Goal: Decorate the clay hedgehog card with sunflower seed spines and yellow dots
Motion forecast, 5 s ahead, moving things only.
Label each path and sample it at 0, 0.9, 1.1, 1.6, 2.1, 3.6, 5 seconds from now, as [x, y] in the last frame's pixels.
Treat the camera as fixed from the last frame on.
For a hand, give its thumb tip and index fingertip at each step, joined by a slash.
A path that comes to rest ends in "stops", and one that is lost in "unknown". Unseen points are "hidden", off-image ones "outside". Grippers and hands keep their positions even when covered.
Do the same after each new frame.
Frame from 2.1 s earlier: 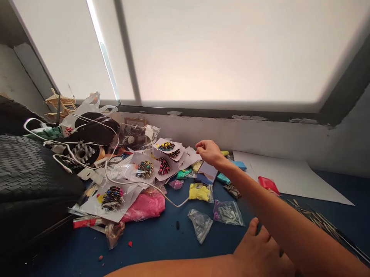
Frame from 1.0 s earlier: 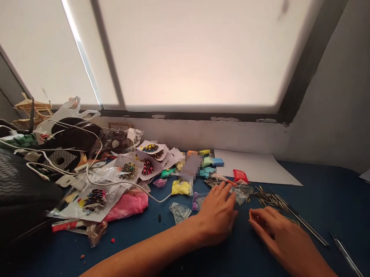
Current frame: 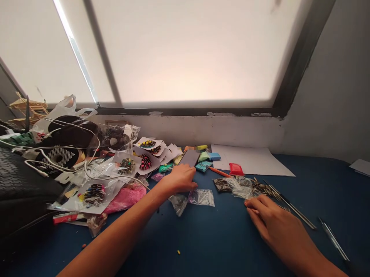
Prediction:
bag of orange clay: [247, 203] [247, 205] [242, 205] [238, 206] [243, 210] hidden hidden
bag of teal clay: [203, 165] [203, 165] [203, 165] [203, 165] [203, 165] [203, 165] [215, 170]
orange pen-shaped tool: [220, 172] [220, 172] [220, 172] [220, 172] [220, 172] [220, 172] [227, 178]
crumpled clear plastic bag: [241, 187] [241, 187] [241, 187] [238, 186] [229, 184] hidden hidden
left hand: [195, 185]/[192, 178] [216, 184]/[229, 180] [233, 200]/[232, 194] [233, 200]/[237, 197] [224, 181]/[230, 183] [205, 184]/[210, 186] [220, 183]/[215, 178]
right hand: [248, 207]/[246, 210] [249, 208]/[247, 211] [245, 208]/[243, 211] [243, 207]/[240, 215] [252, 203]/[247, 204] [221, 194]/[213, 197] [238, 185]/[230, 183]

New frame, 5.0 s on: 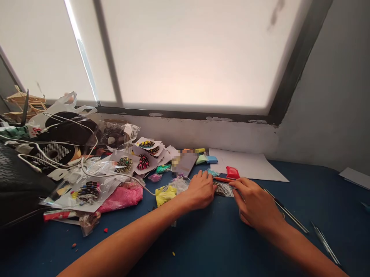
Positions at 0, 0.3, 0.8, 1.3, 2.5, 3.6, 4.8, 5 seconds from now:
bag of teal clay: [212, 173] [210, 171] [211, 170] [238, 195] [232, 209] [236, 210] [239, 204] [238, 203]
orange pen-shaped tool: [224, 180] [217, 177] [222, 178] hidden [233, 183] stops
left hand: [218, 185]/[212, 180] [218, 187]/[211, 178] [206, 172]/[209, 172] [240, 185]/[240, 189] [255, 205]/[235, 205] [250, 213]/[233, 213] [256, 222]/[245, 215] [252, 223]/[240, 219]
right hand: [235, 188]/[227, 186] [214, 176]/[214, 169] [229, 179]/[221, 178] [240, 195]/[238, 205] [239, 208]/[244, 227] [244, 201]/[247, 218] [245, 204]/[251, 223] [248, 200]/[254, 225]

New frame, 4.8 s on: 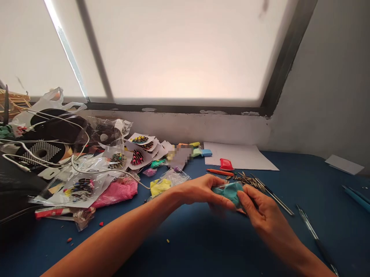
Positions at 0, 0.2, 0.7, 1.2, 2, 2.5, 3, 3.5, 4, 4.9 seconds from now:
white paper sheet: [235, 155] [235, 155] [235, 155] [235, 155] [235, 155] [235, 155] [235, 155] [240, 154] [239, 153] [227, 200]
bag of orange clay: [241, 210] [241, 210] hidden hidden [238, 196] [241, 190] stops
bag of teal clay: [230, 192] [230, 191] [229, 185] [205, 171] [197, 169] stops
red clay packet: [226, 164] [226, 164] [226, 164] [226, 164] [226, 164] [227, 162] [216, 160] stops
left hand: [243, 207]/[235, 202] [240, 207]/[230, 206] [199, 161]/[205, 161] [199, 166]/[215, 155] [223, 195]/[223, 189] [238, 187]/[228, 171] [237, 188]/[227, 172] [233, 187]/[227, 172] [233, 187]/[226, 172] [225, 177]/[220, 170]
right hand: [234, 191]/[240, 208] [237, 187]/[243, 210] [236, 185]/[241, 204] [208, 173]/[207, 173] [238, 201]/[235, 207] [228, 172]/[228, 165] [221, 160]/[223, 155] [218, 156]/[221, 152] [223, 156]/[226, 150] [228, 239]/[222, 221]

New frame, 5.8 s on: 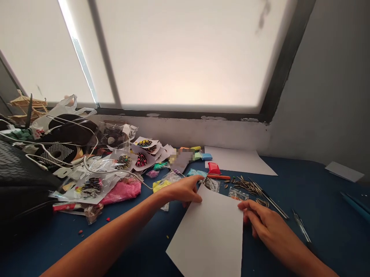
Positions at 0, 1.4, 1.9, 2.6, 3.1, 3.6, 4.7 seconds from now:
white paper sheet: [209, 235] [211, 242] [208, 237] [220, 197] [223, 207] [233, 200] [234, 200]
clear bag with dark contents: [211, 185] [215, 179] [211, 175] stops
left hand: [199, 202]/[205, 179] [210, 185]/[214, 189] [212, 222]/[208, 209] [224, 190]/[218, 192] [222, 201]/[221, 200] [227, 187]/[225, 187] [225, 183]/[228, 185]
right hand: [245, 206]/[234, 208] [230, 271]/[224, 275] unknown

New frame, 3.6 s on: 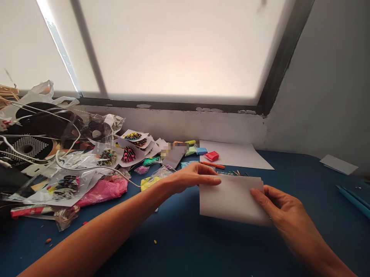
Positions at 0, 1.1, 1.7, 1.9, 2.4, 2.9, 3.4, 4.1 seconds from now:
white paper sheet: [232, 200] [233, 198] [229, 198] [229, 200] [232, 234] [240, 195] [233, 196] [231, 192]
left hand: [225, 183]/[222, 183] [222, 178]/[225, 180] [221, 174]/[227, 173] [223, 170]/[224, 174] [233, 189]/[223, 202] [236, 182]/[236, 183] [232, 178]/[229, 183] [231, 176]/[226, 180]
right hand: [249, 187]/[243, 192] [252, 184]/[248, 195] [250, 187]/[250, 202] [249, 188]/[249, 201] [236, 212]/[241, 228] [251, 187]/[246, 196] [246, 191]/[237, 200] [240, 195]/[229, 200]

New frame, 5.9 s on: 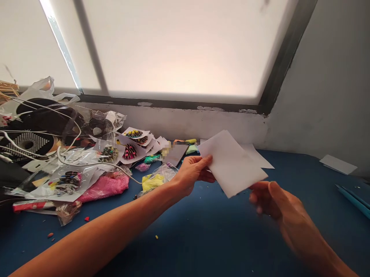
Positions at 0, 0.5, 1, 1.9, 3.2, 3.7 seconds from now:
white paper sheet: [231, 163] [242, 172] [251, 169] [228, 212] [226, 219] [218, 212]
left hand: [220, 154]/[218, 166] [218, 155]/[214, 164] [244, 185]/[241, 200] [205, 139]/[219, 137] [234, 192]/[242, 193] [215, 211]/[216, 195]
right hand: [265, 183]/[248, 197] [235, 195]/[229, 211] [234, 193]/[231, 211] [234, 238]/[261, 276] unknown

